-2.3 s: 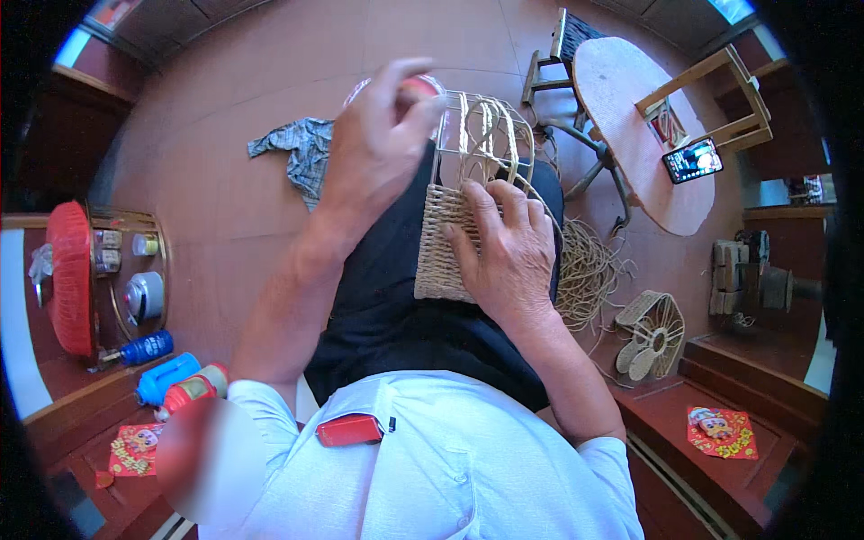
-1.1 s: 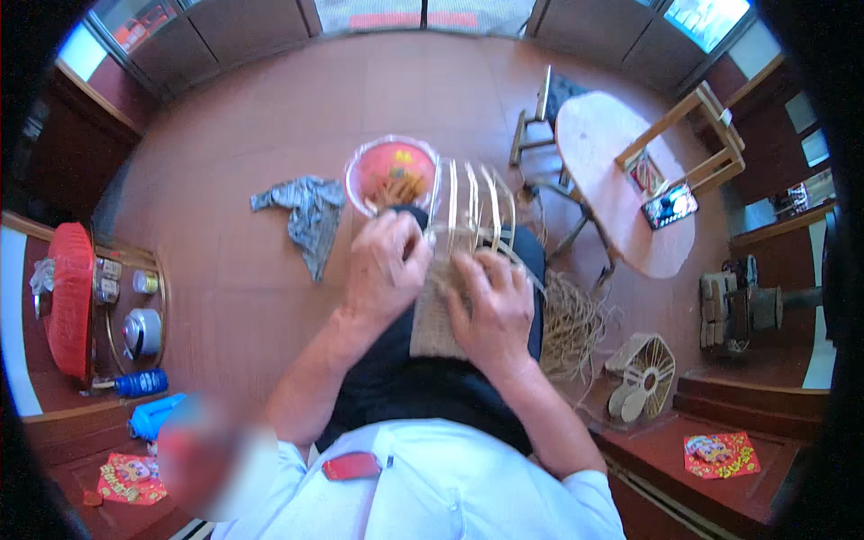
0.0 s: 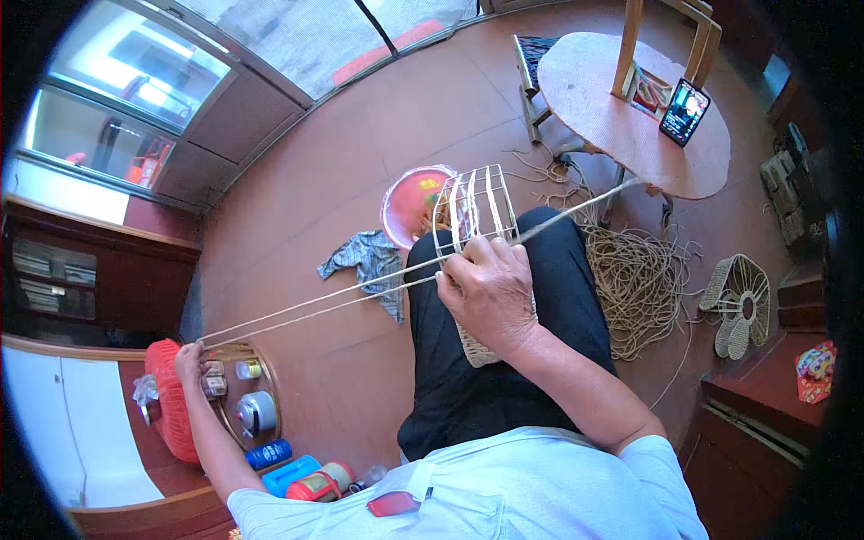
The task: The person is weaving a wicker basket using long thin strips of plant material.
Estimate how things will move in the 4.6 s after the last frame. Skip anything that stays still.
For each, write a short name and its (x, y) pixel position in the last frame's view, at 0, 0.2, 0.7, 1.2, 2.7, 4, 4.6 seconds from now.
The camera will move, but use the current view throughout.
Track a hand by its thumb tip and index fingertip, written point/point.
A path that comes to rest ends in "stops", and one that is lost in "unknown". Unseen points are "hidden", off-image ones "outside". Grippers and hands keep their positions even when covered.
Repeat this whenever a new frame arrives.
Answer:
long weaving strand: (317, 301) (307, 316) (307, 338) (407, 288) (352, 317) (536, 196) (541, 174)
left hand: (195, 343)/(196, 348) (173, 367)/(176, 376) (136, 386)/(142, 404) (421, 310)/(408, 285) (463, 283)/(460, 263) (471, 272)/(470, 263) (479, 261)/(475, 256)
right hand: (445, 275)/(457, 278) (444, 275)/(454, 277) (447, 273)/(457, 275) (447, 276)/(460, 279) (479, 260)/(468, 250) (596, 194)/(612, 187) (589, 234)/(596, 206)

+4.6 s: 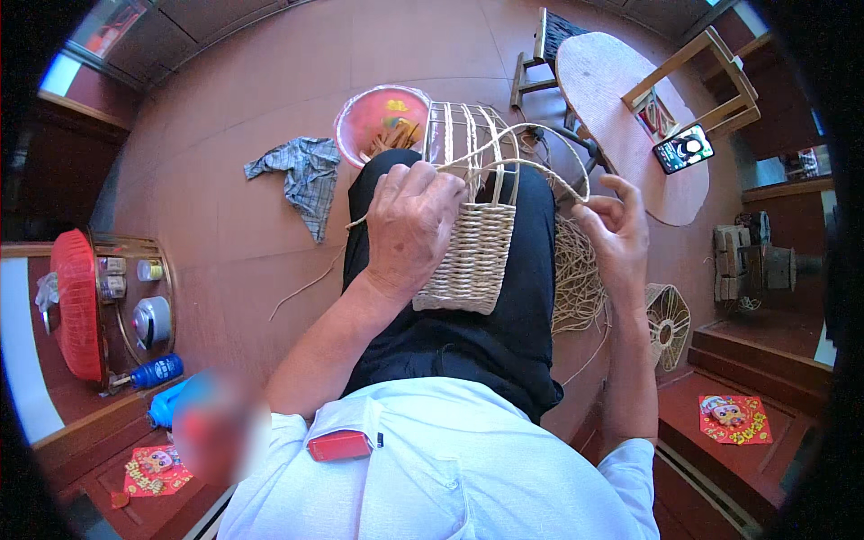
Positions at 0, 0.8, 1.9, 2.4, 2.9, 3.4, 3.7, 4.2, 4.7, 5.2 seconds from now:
partly woven wicker basket: (468, 211) (469, 211) (470, 207) (463, 205) (466, 201) (468, 198) (470, 195) (469, 192) (464, 206) (464, 206)
long weaving strand: (553, 135) (556, 130) (529, 175) (454, 250) (440, 249) (432, 246) (435, 253) (436, 250) (487, 191) (612, 234)
left hand: (456, 195)/(456, 188) (454, 212)/(459, 195) (460, 217)/(469, 194) (490, 235)/(501, 195) (499, 239)/(496, 205) (494, 230)/(493, 206) (489, 235)/(489, 212) (488, 245)/(496, 212) (476, 249)/(486, 237) (433, 229)/(443, 218)
right hand: (574, 211)/(588, 188) (499, 205)/(484, 158) (498, 189)/(513, 163) (497, 205)/(510, 176) (511, 204)/(518, 180) (506, 198)/(505, 155) (504, 201)/(508, 153) (505, 198)/(522, 170) (535, 190)/(527, 178) (709, 262)/(711, 264)

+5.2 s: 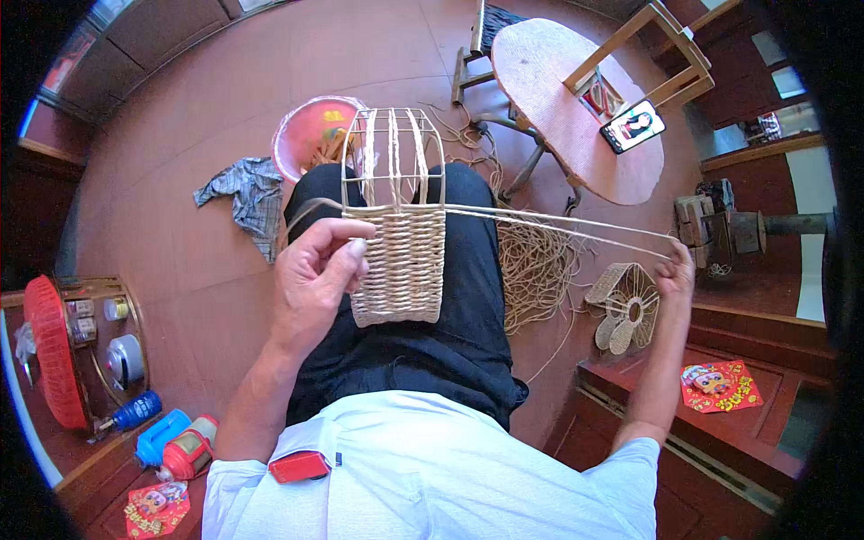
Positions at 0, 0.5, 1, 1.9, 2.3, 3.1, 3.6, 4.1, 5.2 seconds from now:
long weaving strand: (567, 221) (614, 241) (544, 227) (471, 148) (472, 177) (472, 174) (445, 173) (463, 166) (567, 266)
left hand: (364, 244)/(374, 231) (459, 220)/(460, 212) (438, 203)/(430, 198) (419, 189)/(415, 181) (418, 181)/(419, 172) (419, 187)/(422, 171) (375, 193)/(388, 181) (383, 192)/(395, 181) (434, 195)/(431, 190)
right hand: (672, 237)/(674, 239) (739, 279)/(739, 292) (712, 287)/(705, 281) (422, 199)/(431, 165) (422, 199)/(434, 160) (425, 199)/(432, 164) (431, 234)/(407, 195) (439, 209)/(428, 189) (675, 348)/(680, 345)

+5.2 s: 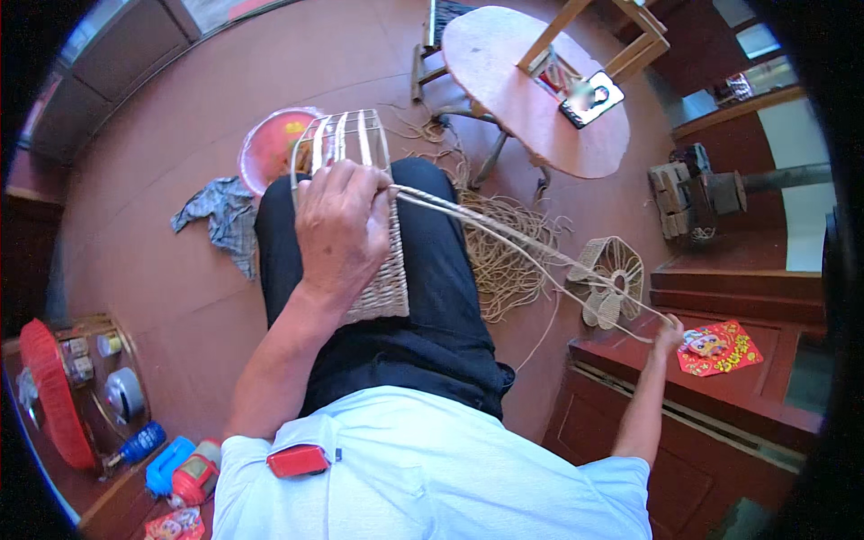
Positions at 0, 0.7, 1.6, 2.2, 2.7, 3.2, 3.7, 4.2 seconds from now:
long weaving strand: (540, 247) (417, 190) (416, 169) (415, 171) (416, 172) (302, 177) (321, 87) (334, 98)
left hand: (387, 191)/(382, 186) (372, 197)/(363, 197) (363, 203)/(374, 145) (364, 195)/(341, 129) (361, 202)/(340, 147) (269, 170)/(268, 148) (306, 29)/(301, 14) (320, 198)/(300, 169)
right hand: (660, 314)/(665, 311) (410, 227)/(399, 198) (392, 222)/(387, 194) (386, 219)/(383, 199) (393, 219)/(387, 194) (368, 233)/(351, 199) (354, 252)/(344, 197) (344, 248)/(345, 198)

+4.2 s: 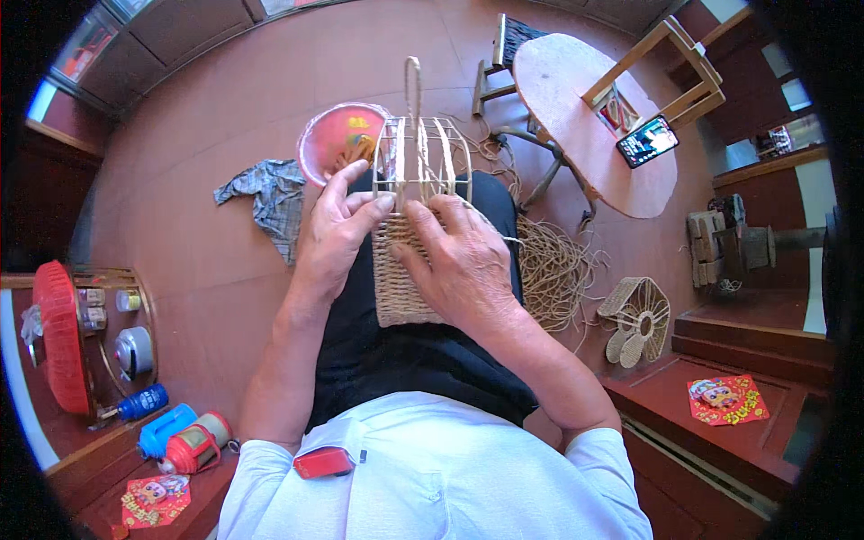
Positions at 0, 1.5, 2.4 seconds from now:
long weaving strand: (413, 101) (283, 198) (247, 273)
left hand: (385, 197)/(365, 165) (209, 210)/(201, 221) (125, 249)/(124, 249)
right hand: (403, 249)/(412, 200) (370, 211)/(387, 215) (368, 211)/(381, 216)

